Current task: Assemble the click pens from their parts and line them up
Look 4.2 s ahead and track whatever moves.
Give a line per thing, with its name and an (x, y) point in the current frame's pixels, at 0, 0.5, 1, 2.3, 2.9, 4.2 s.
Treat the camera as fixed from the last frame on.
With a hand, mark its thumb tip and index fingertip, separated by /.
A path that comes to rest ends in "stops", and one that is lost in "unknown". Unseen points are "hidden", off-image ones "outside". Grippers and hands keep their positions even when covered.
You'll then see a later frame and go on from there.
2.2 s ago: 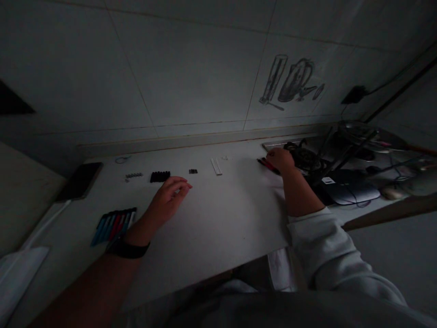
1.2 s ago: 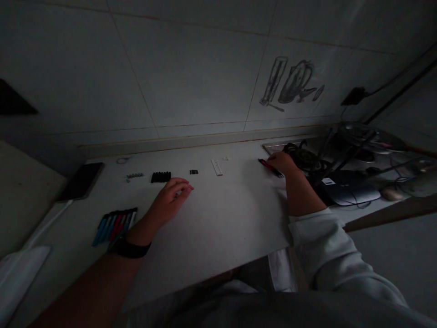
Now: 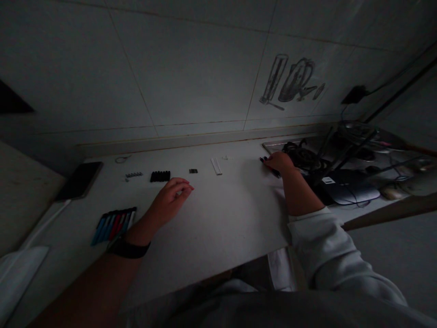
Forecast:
left hand: (189, 189)/(193, 191) (190, 190)/(193, 192) (190, 190)/(193, 192) (191, 191)/(194, 193) (181, 185)/(182, 180) (170, 208)/(173, 205)
right hand: (264, 162)/(268, 164) (266, 161)/(270, 162) (266, 161)/(269, 162) (267, 160)/(270, 161) (215, 160)/(212, 156) (190, 198)/(182, 192)

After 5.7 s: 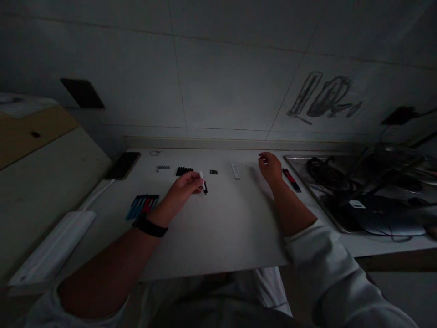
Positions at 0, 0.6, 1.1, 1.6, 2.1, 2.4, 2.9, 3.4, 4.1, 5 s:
white pen barrel with black clicker: (203, 183) (205, 185) (209, 187) (210, 188) (223, 184) (222, 205) stops
black pen grip section: hidden hidden hidden hidden hidden hidden hidden hidden (194, 172) (215, 171)
left hand: (203, 180)/(200, 180) (205, 183)/(203, 182) (208, 190)/(208, 187) (210, 191)/(211, 189) (181, 168)/(182, 164) (155, 171)/(156, 163) (158, 176)/(160, 175) (183, 167)/(182, 168) (174, 162)/(173, 163) (191, 165)/(189, 164)
right hand: (261, 160)/(258, 156) (259, 163)/(258, 163) (220, 178)/(217, 179) (213, 187)/(211, 183) (223, 175)/(224, 174) (218, 190)/(220, 192) (221, 191)/(221, 193) (203, 176)/(198, 172) (201, 174)/(195, 172) (218, 172)/(216, 171)

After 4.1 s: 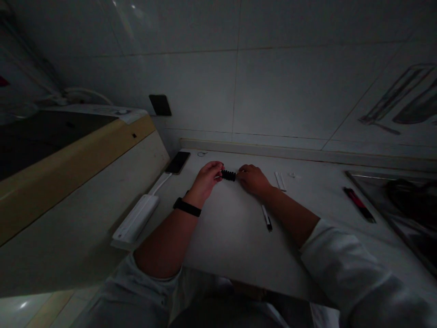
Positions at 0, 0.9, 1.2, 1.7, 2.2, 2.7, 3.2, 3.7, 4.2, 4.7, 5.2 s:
black pen grip section: (236, 176) (261, 178) (260, 184) (258, 186) (258, 188) (259, 190) (258, 189) (256, 189) (257, 189) stops
small silver pen tip: hidden hidden (249, 181) (252, 187) (252, 188) (252, 189) (252, 188) (250, 189) stops
left hand: (223, 165)/(220, 165) (240, 171)/(238, 169) (248, 181)/(245, 178) (252, 190)/(249, 188) (252, 190)/(249, 189) (253, 191)/(249, 190) (252, 191)/(248, 190) (251, 190)/(246, 189) (251, 191)/(247, 190) stops
right hand: (243, 179)/(236, 176) (264, 181)/(261, 179) (263, 186)/(260, 182) (262, 189)/(262, 187) (261, 192)/(261, 189) (264, 192)/(260, 191) (262, 192)/(260, 192) (262, 193)/(261, 187) (262, 193)/(262, 192) (262, 195)/(261, 188) (262, 195)/(260, 192)

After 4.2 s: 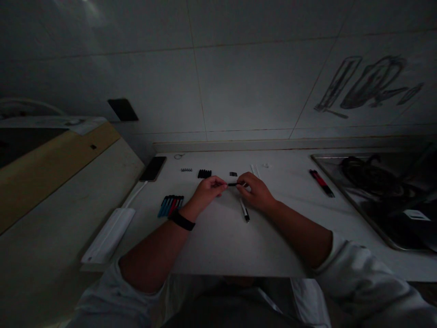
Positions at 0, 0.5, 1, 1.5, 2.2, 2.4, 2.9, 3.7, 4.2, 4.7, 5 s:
thin white ink refill: hidden hidden hidden hidden (246, 174) (245, 175) (239, 178) (250, 175) (256, 173) (260, 177) (263, 180)
right hand: (239, 187)/(238, 186) (238, 189)/(237, 183) (239, 189)/(237, 187) (243, 180)/(240, 173) (246, 178)/(241, 177) (246, 178)/(241, 176) (243, 180)/(237, 179) (238, 183)/(235, 180) (265, 174)/(261, 172) unknown

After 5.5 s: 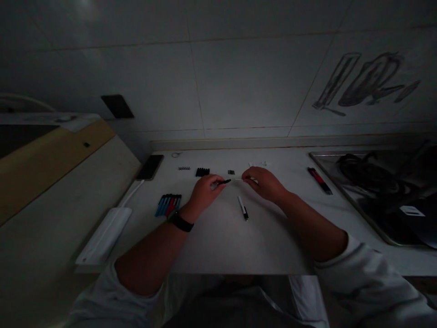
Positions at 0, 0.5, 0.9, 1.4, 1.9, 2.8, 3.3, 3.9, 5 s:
white pen barrel with black clicker: (243, 208) (243, 208) (243, 208) (243, 208) (243, 208) (247, 174) (248, 180) (241, 184) (239, 185)
black pen grip section: (225, 181) (226, 183) (228, 186) (227, 183) (218, 173) (220, 175) (222, 180) (227, 184) (227, 185)
thin white ink refill: (247, 179) (241, 181) (237, 184) (240, 181) (228, 165) (233, 173) (235, 178) hidden hidden
left hand: (224, 185)/(224, 183) (225, 186)/(225, 184) (227, 189)/(227, 187) (226, 186)/(225, 185) (219, 177)/(217, 175) (220, 179)/(219, 177) (221, 183)/(222, 180) (226, 185)/(227, 186) (225, 184)/(225, 186)
right hand: (245, 179)/(242, 181) (244, 180)/(241, 182) (239, 184)/(234, 183) (242, 181)/(240, 181) (238, 190)/(246, 192) (244, 176)/(244, 175) (244, 179)/(240, 177) (239, 184)/(234, 182) (239, 185)/(234, 183)

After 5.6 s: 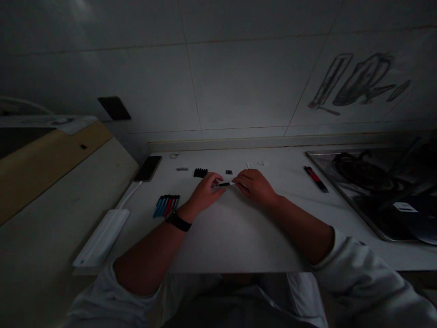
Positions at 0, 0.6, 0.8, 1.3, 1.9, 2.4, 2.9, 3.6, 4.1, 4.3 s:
white pen barrel with black clicker: (236, 184) (236, 185) (236, 184) (236, 185) (242, 174) (258, 165) (262, 164) (288, 154) (308, 172) (307, 175)
black pen grip section: (225, 184) (225, 185) (225, 184) (225, 185) (236, 187) (254, 180) (258, 178) (282, 169) (312, 185) (314, 187)
small silver pen tip: hidden hidden hidden hidden (233, 194) (252, 187) (256, 186) (280, 175) hidden hidden
right hand: (236, 184)/(232, 183) (235, 185)/(232, 184) (235, 185)/(232, 183) (236, 184)/(232, 181) (246, 168)/(248, 164) (260, 157)/(263, 154) (264, 155)/(267, 152) (291, 145)/(293, 143) (305, 167)/(301, 162) (304, 169)/(301, 165)

